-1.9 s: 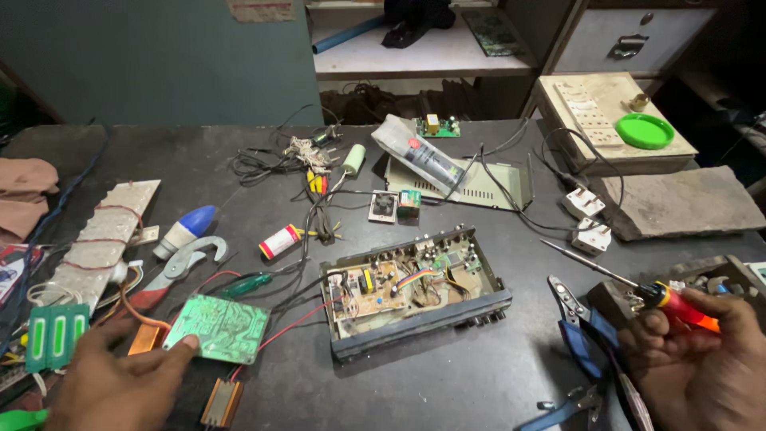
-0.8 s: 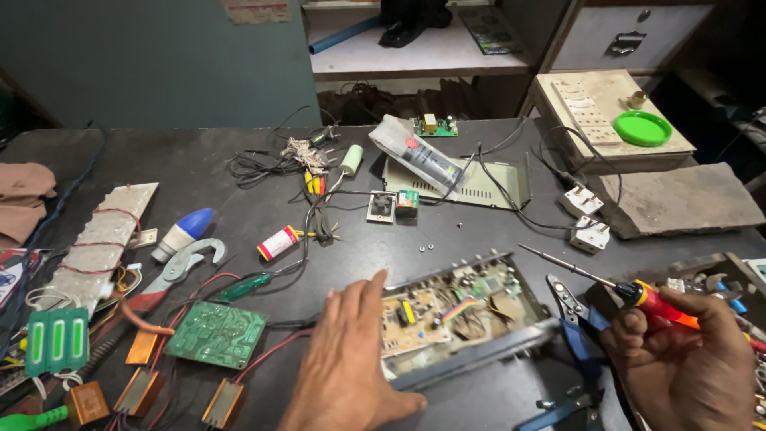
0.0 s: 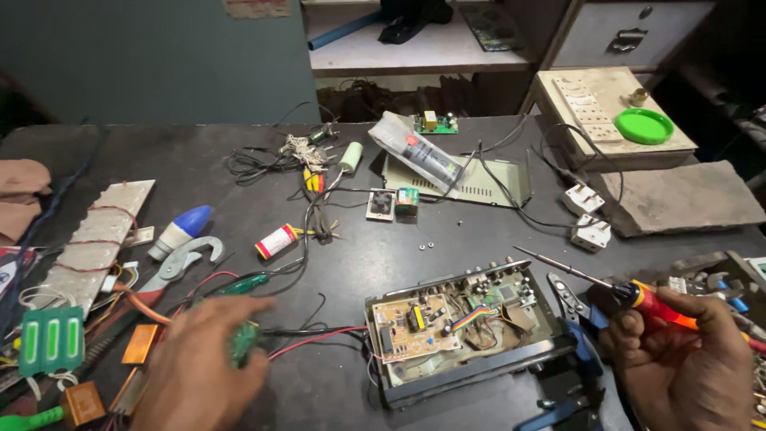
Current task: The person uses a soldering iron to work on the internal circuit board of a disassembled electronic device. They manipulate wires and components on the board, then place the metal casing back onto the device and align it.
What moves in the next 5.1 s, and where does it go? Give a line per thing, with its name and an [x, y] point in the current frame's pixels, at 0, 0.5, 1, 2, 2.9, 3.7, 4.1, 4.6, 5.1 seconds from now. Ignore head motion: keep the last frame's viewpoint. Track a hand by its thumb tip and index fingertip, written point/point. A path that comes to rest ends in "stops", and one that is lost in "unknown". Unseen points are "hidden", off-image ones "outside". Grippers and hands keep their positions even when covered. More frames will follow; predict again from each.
red and yellow soldering iron: [637, 295] [634, 296] [637, 294] [634, 296] [589, 322] [579, 304] [574, 311] [577, 310] [598, 302]
large green circuit board: [239, 341] [215, 324] [238, 289] stops
black power cable: [311, 332] [311, 332] [311, 332] [315, 326] [356, 296] [342, 286] stops
orange resistor with red lead wire: [219, 404] [219, 404] [219, 404] [219, 404] hidden hidden outside [183, 401] [183, 401]
left hand: [261, 358]/[265, 301] [244, 352]/[175, 293] [281, 393]/[247, 365] [291, 313]/[268, 323] [339, 269]/[336, 252] [326, 369]/[299, 321] [227, 391]/[231, 362] [357, 319]/[341, 313] [426, 348]/[402, 346]
right hand: [674, 294]/[648, 300] [677, 290]/[641, 295] [680, 297]/[657, 298] [670, 294]/[635, 309] [631, 309]/[602, 319] [619, 289]/[588, 302] [608, 294]/[576, 308] [613, 294]/[581, 308] [629, 288]/[604, 302]

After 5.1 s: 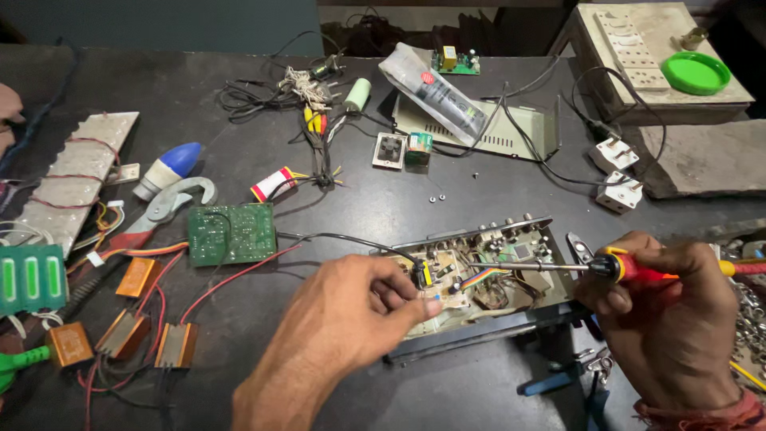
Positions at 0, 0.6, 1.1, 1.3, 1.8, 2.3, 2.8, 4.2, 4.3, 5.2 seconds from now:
red and yellow soldering iron: [618, 266] [607, 272] [606, 276] [602, 279] [601, 281] [586, 292] [588, 294] [611, 279] [611, 279] [618, 274]
open metal device chassis: [474, 287] [474, 287] [474, 287] [474, 287] [474, 287] [474, 287] [474, 287] [474, 287] [474, 287] [466, 306]
tan circuit board with yellow transformer: [433, 280] [430, 282] [428, 280] [424, 279] [425, 278] [425, 277] [426, 277] [424, 276] [424, 276] [428, 312]
left hand: [431, 305]/[405, 301] [408, 294]/[412, 275] [409, 297]/[407, 278] [397, 287]/[401, 275] [389, 285]/[392, 261] [394, 286]/[391, 276] [391, 289]/[393, 275] [396, 282]/[397, 228] [402, 279]/[393, 222] [382, 262]/[361, 281]
right hand: [655, 253]/[624, 267] [652, 257]/[621, 270] [648, 263]/[613, 272] [641, 264]/[609, 275] [639, 266]/[608, 272] [621, 278]/[586, 282] [623, 283]/[588, 283] [650, 264]/[614, 270] [651, 267]/[614, 270] [659, 263]/[614, 269]

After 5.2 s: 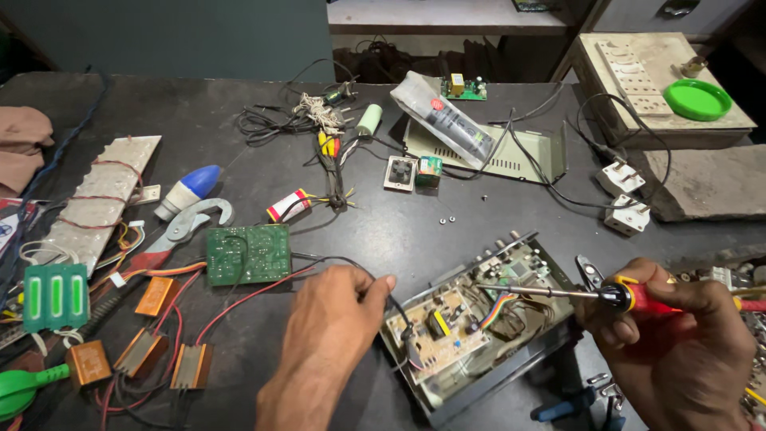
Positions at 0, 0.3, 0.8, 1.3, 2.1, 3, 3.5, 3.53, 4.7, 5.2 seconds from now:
red and yellow soldering iron: [628, 297] [625, 297] [626, 296] [629, 297] [616, 317] [633, 307] [560, 297] [556, 294] [601, 261] [647, 338]
open metal device chassis: [476, 328] [477, 329] [477, 329] [477, 329] [484, 325] [496, 341] [490, 338] [490, 337] [464, 249] [467, 247]
tan circuit board with yellow transformer: [438, 333] [439, 334] [439, 334] [439, 334] [443, 324] [456, 362] [453, 362] [453, 361] [447, 280] [449, 277]
black power cable: [357, 266] [356, 266] [353, 270] [356, 278] [320, 259] [291, 308] [289, 307] [289, 306] [291, 299] [291, 299]
left hand: [392, 282]/[371, 301] [397, 294]/[370, 304] [389, 301]/[363, 313] [409, 334]/[374, 343] [416, 320]/[409, 305] [424, 397]/[410, 374] [415, 384]/[410, 364] [415, 380]/[410, 361] [444, 313]/[427, 307] [436, 297]/[422, 292]
right hand: [670, 286]/[625, 292] [665, 284]/[623, 294] [666, 286]/[622, 294] [663, 286]/[627, 296] [658, 305]/[616, 309] [675, 294]/[630, 302] [568, 321]/[586, 279] [561, 316]/[580, 275] [652, 278]/[613, 251] [701, 341]/[651, 324]

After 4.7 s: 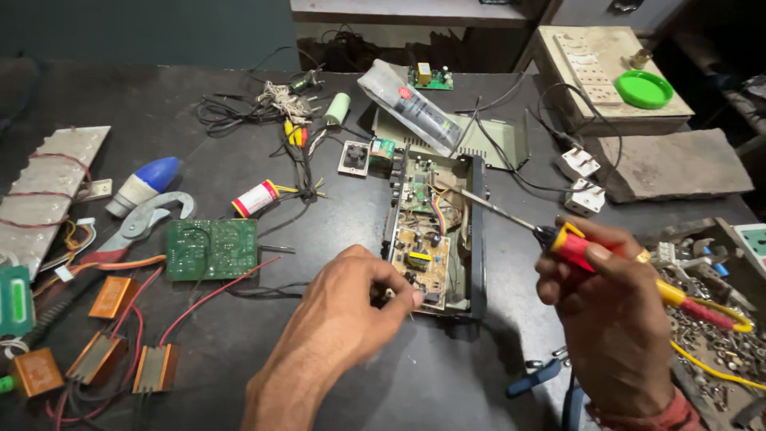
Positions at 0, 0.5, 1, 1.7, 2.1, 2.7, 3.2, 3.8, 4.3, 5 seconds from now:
red and yellow soldering iron: [563, 242] [604, 312] [586, 323] [544, 315] [537, 309] [527, 309] stops
left hand: [418, 299]/[401, 294] [410, 284]/[396, 280] [410, 279]/[395, 274] [411, 278]/[400, 270] stops
right hand: [608, 255]/[573, 232] [651, 311]/[608, 298] [630, 326]/[594, 308] [574, 323]/[555, 306] [563, 312]/[544, 299] [551, 312]/[538, 300] [548, 310]/[536, 299] [548, 307]/[536, 299] [545, 309]/[534, 300] [553, 313]/[541, 303]

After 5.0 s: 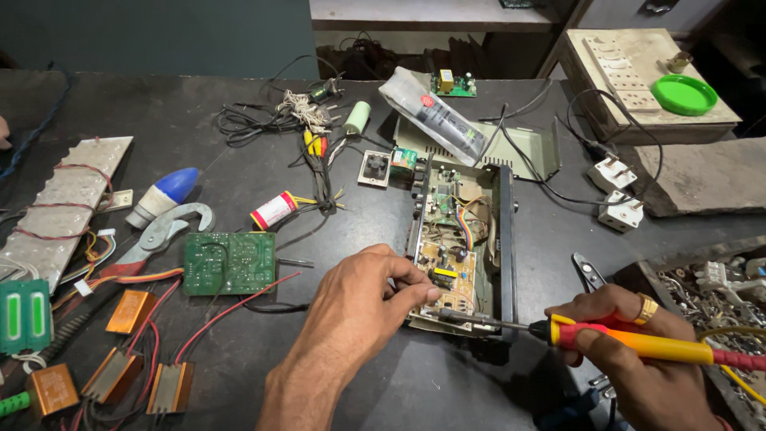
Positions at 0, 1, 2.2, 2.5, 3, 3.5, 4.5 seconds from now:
red and yellow soldering iron: [557, 332] [553, 329] [689, 266] outside [761, 282] [759, 276] [759, 276]
left hand: [436, 294]/[423, 284] [436, 295]/[423, 286] [433, 295]/[418, 288] [450, 295]/[410, 296] [423, 275]/[401, 278] [415, 288]/[403, 268] [420, 307]/[413, 296]
right hand: [584, 333]/[571, 322] [578, 334]/[564, 317] [730, 268]/[715, 275] outside outside [690, 273]/[669, 277] [493, 307]/[488, 286]

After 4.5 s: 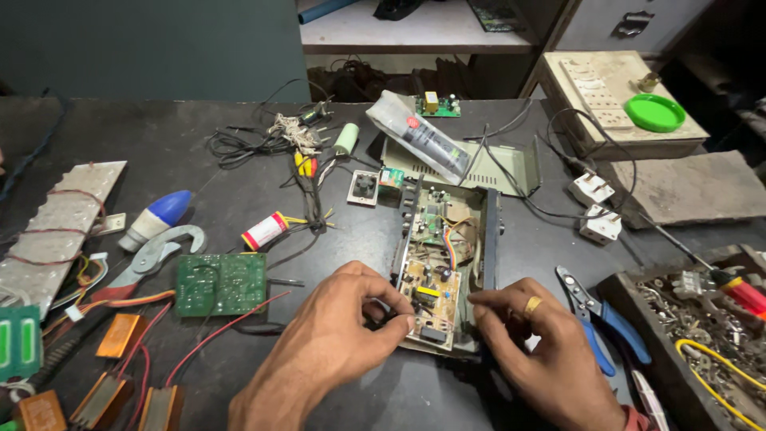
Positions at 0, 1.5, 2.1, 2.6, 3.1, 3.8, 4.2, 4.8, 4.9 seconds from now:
tan circuit board with yellow transformer: [430, 303] [428, 299] [430, 295] [432, 296] [439, 298] stops
left hand: [409, 322]/[403, 312] [407, 318]/[402, 305] [415, 327]/[411, 321] [422, 336]/[412, 328] [451, 337]/[439, 335] [447, 333]/[436, 330] [446, 326]/[436, 317] [451, 326]/[439, 323] [450, 324]/[438, 323]
right hand: [482, 321]/[476, 300] [454, 352]/[448, 335] [452, 349]/[444, 324] [438, 373]/[450, 331] [483, 353]/[488, 328] [460, 370]/[462, 345] [462, 370]/[465, 348] [462, 368]/[462, 344] [467, 372]/[463, 347]

